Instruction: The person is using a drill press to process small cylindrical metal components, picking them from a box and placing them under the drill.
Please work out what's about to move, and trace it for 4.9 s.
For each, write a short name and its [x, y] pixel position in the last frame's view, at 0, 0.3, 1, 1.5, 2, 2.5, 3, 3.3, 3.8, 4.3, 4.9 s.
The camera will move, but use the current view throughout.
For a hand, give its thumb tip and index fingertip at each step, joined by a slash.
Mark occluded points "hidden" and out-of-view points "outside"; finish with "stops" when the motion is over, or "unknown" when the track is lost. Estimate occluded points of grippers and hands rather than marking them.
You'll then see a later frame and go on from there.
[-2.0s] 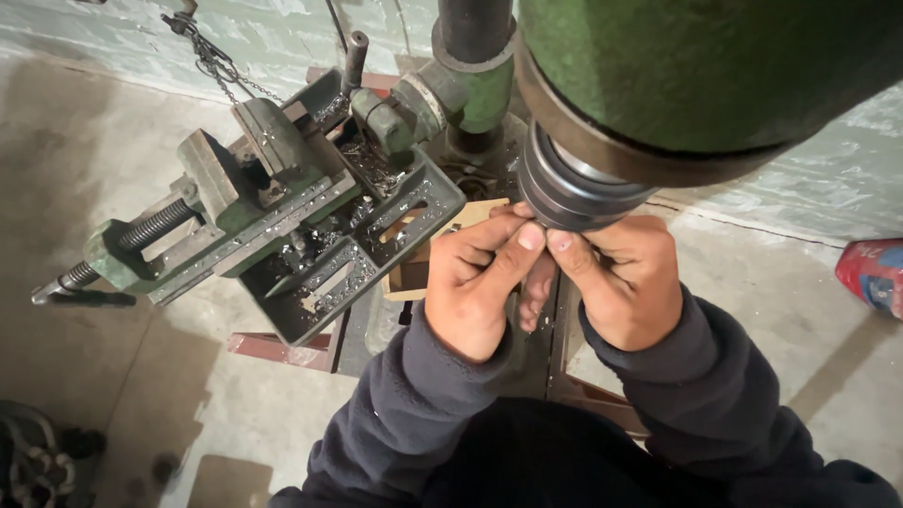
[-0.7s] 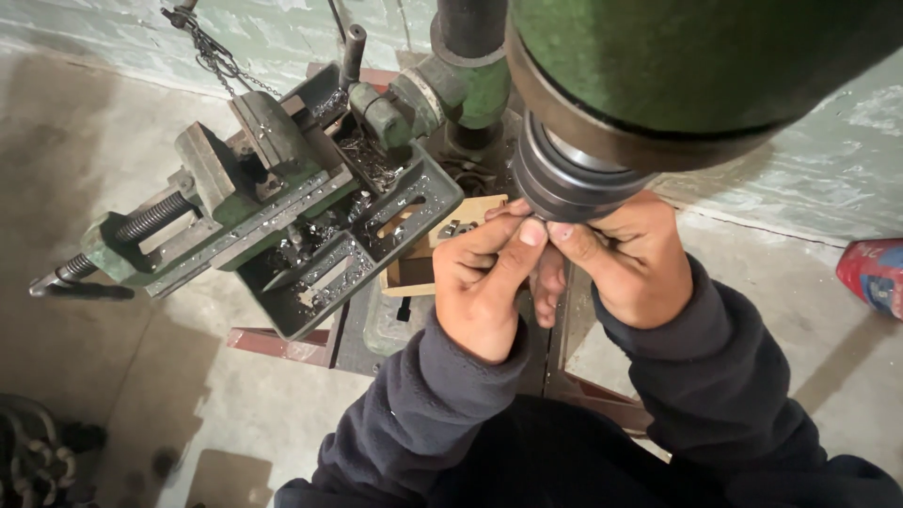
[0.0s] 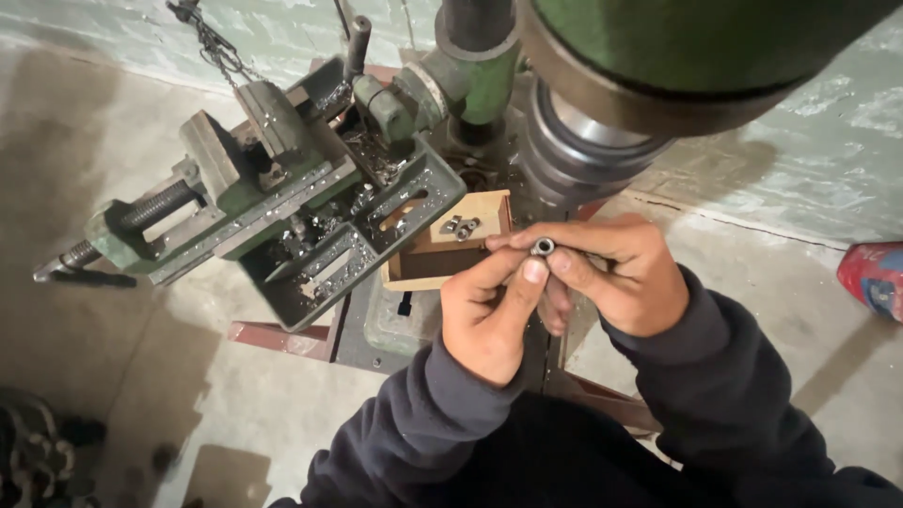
small cylindrical metal bushing: [543, 247] [519, 256] hidden hidden hidden hidden hidden hidden hidden hidden hidden
small cylindrical metal bushing: hidden hidden hidden hidden [509, 313] [540, 247] [559, 206] [556, 208] [561, 204] hidden hidden
left hand: [535, 267]/[562, 265] [502, 285]/[517, 287] [475, 327]/[476, 324] [472, 335]/[471, 335] [498, 320]/[502, 308] [521, 253]/[547, 271] [540, 205]/[566, 230] [540, 210]/[560, 237] [543, 209]/[579, 219] [544, 210]/[569, 245] [542, 209]/[570, 245]
right hand: [554, 252]/[518, 238] [523, 264]/[508, 240] [547, 245]/[548, 240] [553, 308]/[553, 301] [515, 334]/[508, 298] [545, 258]/[536, 233] [567, 212]/[550, 203] [563, 215]/[541, 201] [573, 209]/[547, 206] [573, 212]/[543, 202] [573, 211]/[540, 200]

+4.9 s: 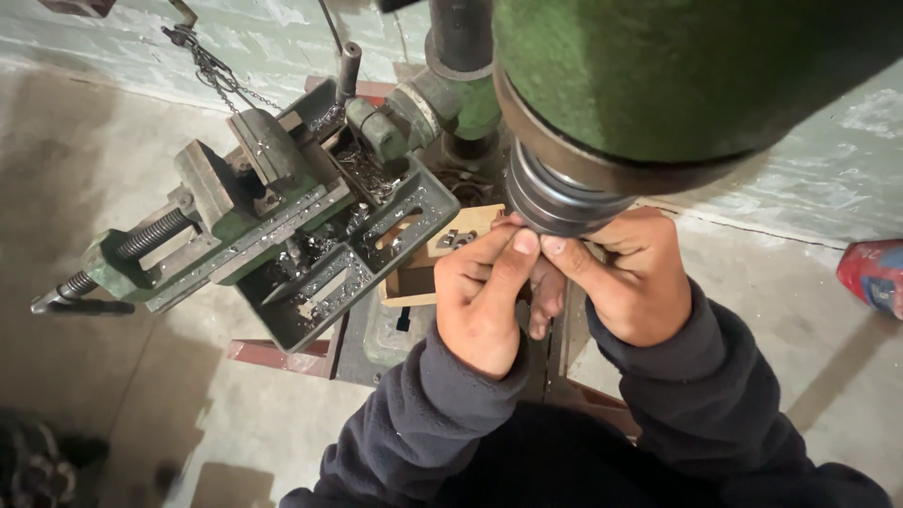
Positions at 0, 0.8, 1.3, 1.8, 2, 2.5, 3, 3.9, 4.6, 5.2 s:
small cylindrical metal bushing: hidden [532, 233] [533, 231] [468, 241] [483, 253] stops
small cylindrical metal bushing: hidden hidden hidden hidden hidden hidden [497, 324] [524, 304] [537, 229] [540, 232]
left hand: [522, 235]/[552, 270] [523, 253]/[566, 273] [521, 257]/[559, 273] [457, 348]/[460, 339] [470, 342]/[470, 339] [464, 351]/[470, 344] [487, 341]/[490, 326] [495, 324]/[517, 312] [522, 243]/[549, 268] [524, 252]/[553, 281]
right hand: [552, 237]/[521, 225] [554, 241]/[527, 246] [554, 245]/[516, 238] [471, 250]/[472, 229] [484, 243]/[489, 230] [550, 314]/[547, 306] [513, 356]/[507, 322] [527, 328]/[524, 302] [549, 249]/[517, 224] [552, 258]/[524, 266]

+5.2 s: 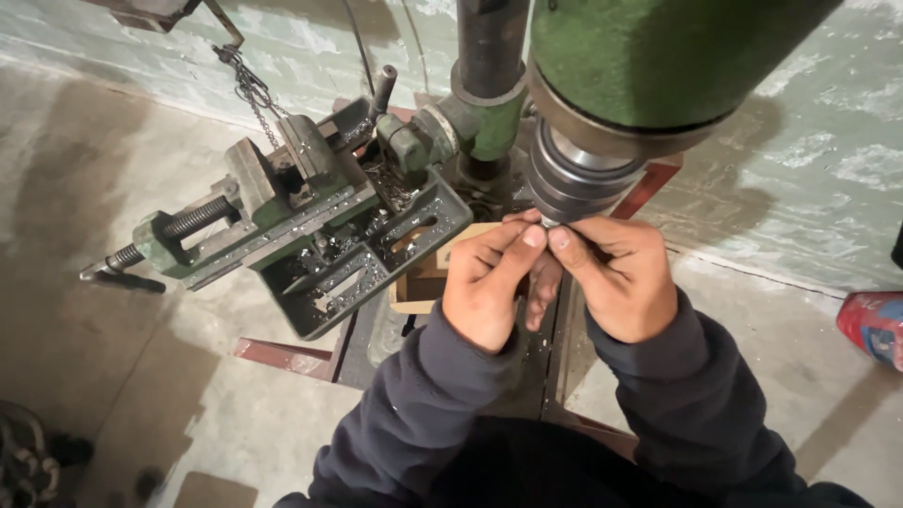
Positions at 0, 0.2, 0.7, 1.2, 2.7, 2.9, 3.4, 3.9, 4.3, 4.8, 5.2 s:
small cylindrical metal bushing: [547, 223] [548, 224] [548, 224] [548, 224] [543, 241] [547, 290] [484, 250] [490, 247] [490, 247] [490, 247] hidden
small cylindrical metal bushing: hidden hidden hidden hidden hidden hidden hidden hidden hidden [501, 320] [532, 262]
left hand: [533, 232]/[558, 260] [534, 231]/[559, 259] [534, 232]/[561, 259] [534, 230]/[561, 254] [536, 257]/[561, 286] [532, 303]/[561, 322] [461, 355]/[465, 342] [468, 360]/[472, 345] [463, 355]/[473, 345] [491, 325]/[484, 301] [515, 265]/[540, 278]
right hand: [558, 236]/[532, 245] [559, 234]/[530, 229] [560, 236]/[534, 231] [560, 234]/[535, 240] [557, 249]/[521, 244] [557, 300]/[528, 281] [483, 263]/[488, 244] [555, 270]/[554, 283] [554, 299]/[549, 307] [507, 340]/[500, 306] [534, 276]/[527, 253]

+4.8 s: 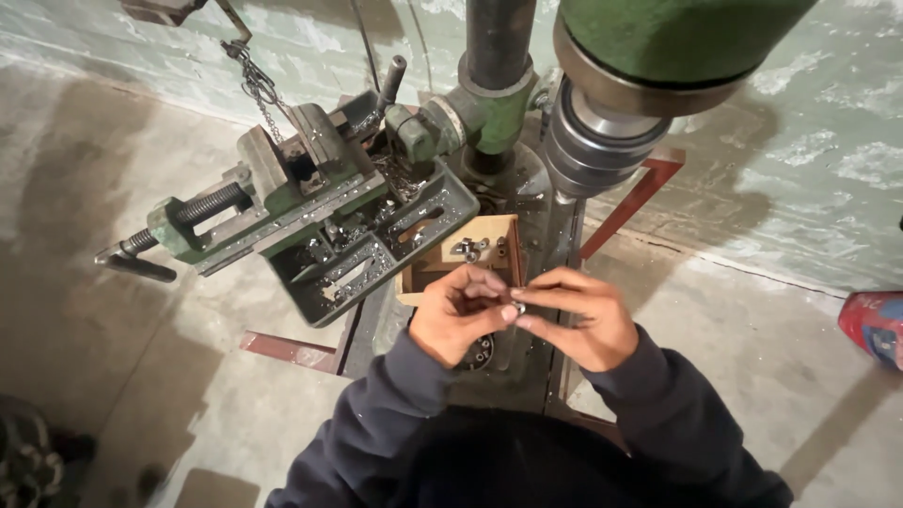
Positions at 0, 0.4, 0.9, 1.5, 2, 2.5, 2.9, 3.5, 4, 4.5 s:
small cylindrical metal bushing: [518, 308] [550, 250] [567, 204] [566, 204] [571, 204] [570, 207] [568, 207] [565, 205] [562, 203] [544, 235]
left hand: [507, 314]/[500, 291] [532, 254]/[556, 267] [554, 215]/[582, 225] [554, 213]/[582, 227] [557, 211]/[587, 226] [559, 215]/[588, 229] [558, 217]/[588, 225] [554, 213]/[584, 224] [555, 210]/[588, 216] [535, 249]/[562, 248]
right hand: [524, 326]/[518, 293] [553, 262]/[547, 239] [581, 213]/[563, 199] [582, 212]/[566, 205] [585, 210]/[565, 207] [585, 213]/[562, 198] [585, 212]/[559, 199] [583, 209]/[556, 197] [580, 200]/[550, 192] [552, 237]/[534, 222]

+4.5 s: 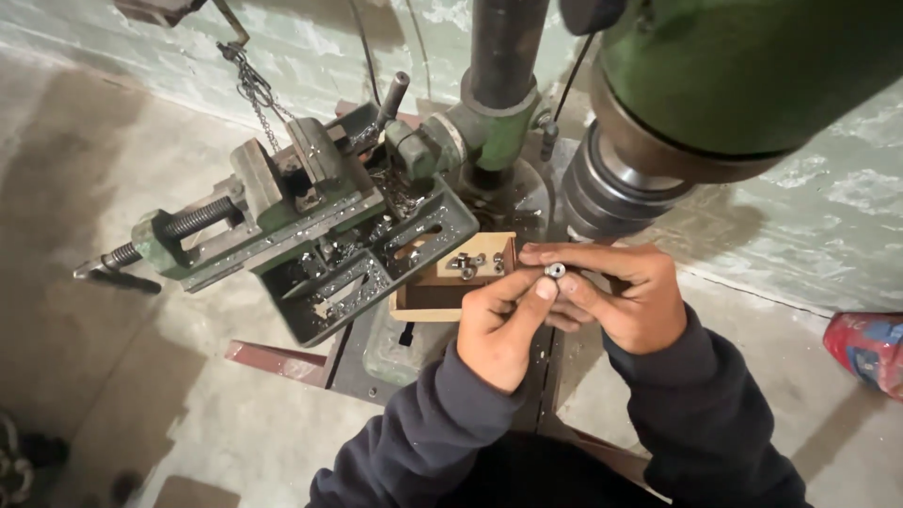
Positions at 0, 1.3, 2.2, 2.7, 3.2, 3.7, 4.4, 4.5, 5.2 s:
small cylindrical metal bushing: [555, 270] [583, 425] [558, 311] [579, 243] [580, 246] [584, 249] [585, 243] [587, 241] [580, 294]
left hand: [545, 283]/[572, 282] [563, 460]/[559, 434] [538, 318]/[566, 329] [562, 244]/[586, 274] [563, 249]/[582, 284] [567, 248]/[597, 286] [568, 245]/[599, 278] [570, 243]/[605, 277] [565, 306]/[594, 332]
right hand: [564, 273]/[544, 255] [582, 443]/[584, 404] [570, 320]/[556, 297] [586, 259]/[570, 227] [588, 260]/[568, 244] [593, 260]/[564, 253] [594, 253]/[567, 231] [596, 250]/[566, 230] [588, 304]/[561, 287]

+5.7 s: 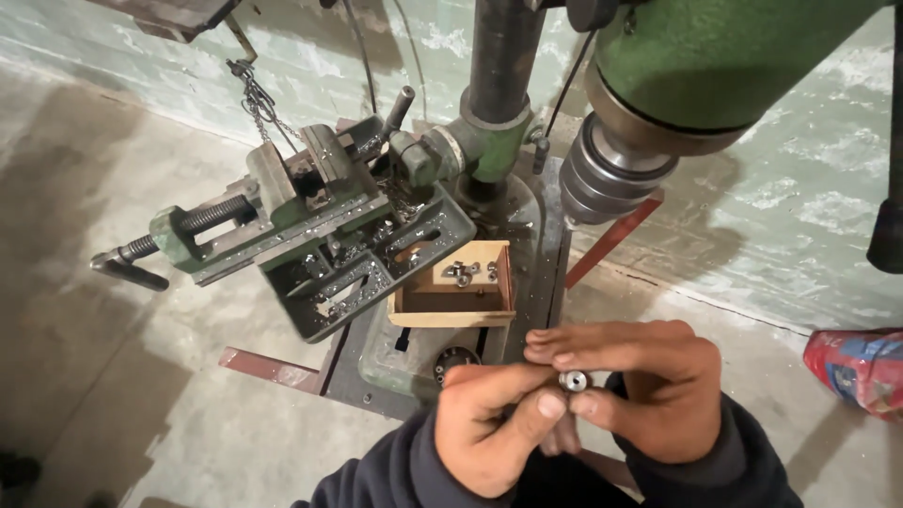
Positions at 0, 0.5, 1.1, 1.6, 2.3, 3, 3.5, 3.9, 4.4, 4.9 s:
small cylindrical metal bushing: [573, 380] [577, 452] [579, 465] [498, 284] [522, 270] [500, 279] [557, 321] [559, 343] [545, 276] [563, 233]
left hand: [554, 390]/[573, 395] [551, 481]/[546, 467] [543, 489]/[531, 461] [492, 389]/[477, 387] [465, 401]/[458, 393] [463, 390]/[459, 381] [455, 355]/[451, 352] [457, 363]/[452, 356] [530, 287]/[547, 300] [545, 240]/[564, 258]
right hand: [576, 395]/[564, 361] [577, 457]/[573, 420] [587, 491]/[569, 436] [501, 297]/[498, 279] [518, 274]/[523, 262] [497, 285]/[503, 274] [571, 343]/[564, 308] [579, 349]/[562, 325] [556, 286]/[547, 267] [568, 245]/[552, 218]

